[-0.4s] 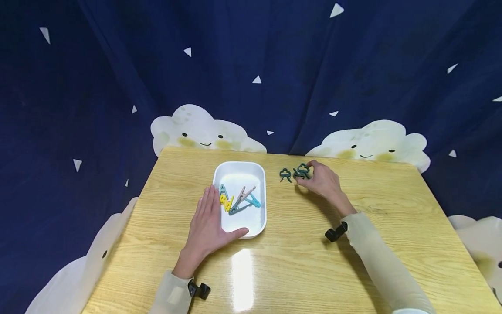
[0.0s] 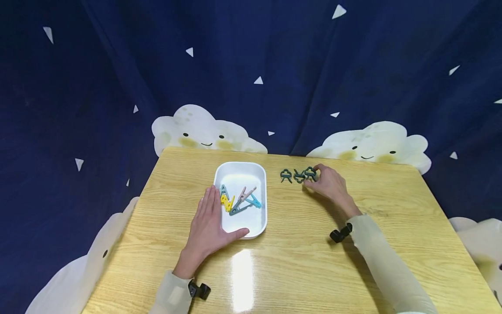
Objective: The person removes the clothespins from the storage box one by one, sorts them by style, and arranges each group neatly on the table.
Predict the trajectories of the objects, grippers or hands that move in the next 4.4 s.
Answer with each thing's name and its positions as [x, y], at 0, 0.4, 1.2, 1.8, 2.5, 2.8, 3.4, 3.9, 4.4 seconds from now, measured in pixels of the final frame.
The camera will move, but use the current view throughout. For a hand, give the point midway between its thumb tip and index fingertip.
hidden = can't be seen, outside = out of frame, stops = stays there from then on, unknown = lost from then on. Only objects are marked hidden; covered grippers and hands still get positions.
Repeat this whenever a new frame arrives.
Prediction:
right hand: [312, 175] [315, 178] [314, 177] [312, 175] [294, 178] [279, 181] [252, 182] [247, 190] [248, 194]

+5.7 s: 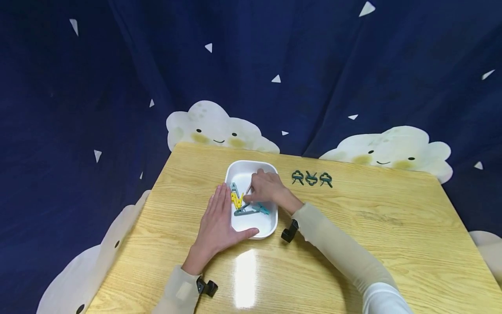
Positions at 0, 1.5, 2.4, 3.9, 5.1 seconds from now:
pink clothespin: [249, 189] [252, 188] [251, 188] [265, 184] [291, 185]
right hand: [252, 195] [255, 197] [253, 196] [265, 187] [291, 187]

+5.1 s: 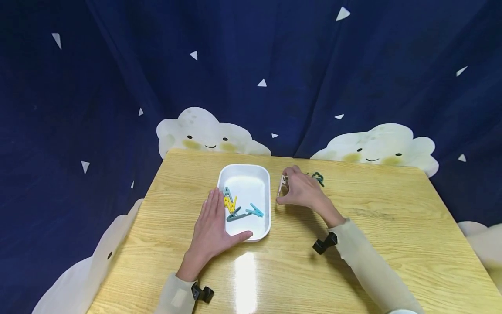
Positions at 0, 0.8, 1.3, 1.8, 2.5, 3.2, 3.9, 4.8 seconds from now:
pink clothespin: [282, 186] [291, 194] stops
right hand: [282, 188] [290, 198] [290, 198] [290, 197] [288, 194] [274, 194] [245, 212] [245, 222]

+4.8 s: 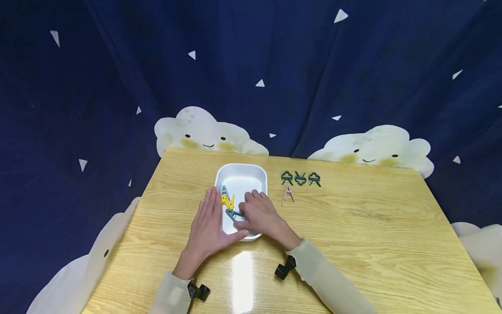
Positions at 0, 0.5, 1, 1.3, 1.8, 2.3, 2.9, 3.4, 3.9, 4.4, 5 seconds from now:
gray-teal clothespin: [235, 215] [234, 216] [233, 218] [232, 223] [236, 219] [237, 219] [237, 219] [236, 217] [237, 215] [245, 208] [257, 199]
right hand: [242, 221] [241, 222] [237, 221] [243, 225] [240, 223] [237, 222] [238, 225] [237, 222] [238, 219] [243, 212] [255, 205]

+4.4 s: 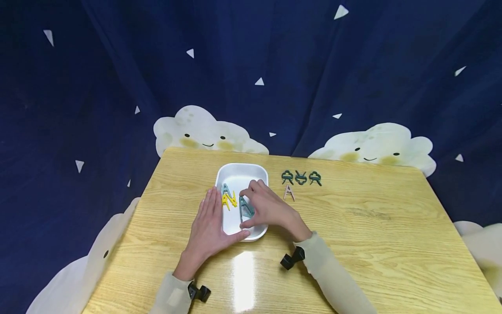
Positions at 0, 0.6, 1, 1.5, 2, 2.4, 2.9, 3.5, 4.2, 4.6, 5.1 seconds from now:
gray-teal clothespin: [245, 208] [257, 199] [266, 199] [278, 193] [287, 190] [293, 188] [300, 188] [304, 192] stops
right hand: [243, 212] [255, 205] [264, 203] [276, 197] [286, 194] [292, 191] [298, 191] [302, 195] stops

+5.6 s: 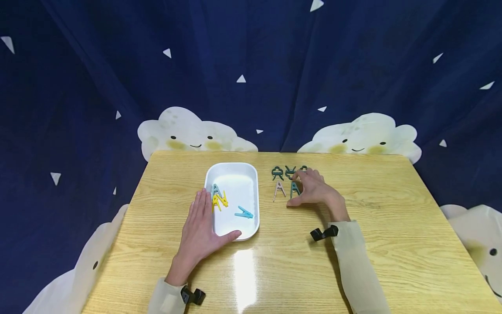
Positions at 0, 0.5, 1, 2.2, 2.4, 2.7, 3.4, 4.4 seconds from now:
right hand: [292, 192] [275, 189] [248, 197] [220, 189] [221, 189] [219, 190] [224, 191] [227, 195]

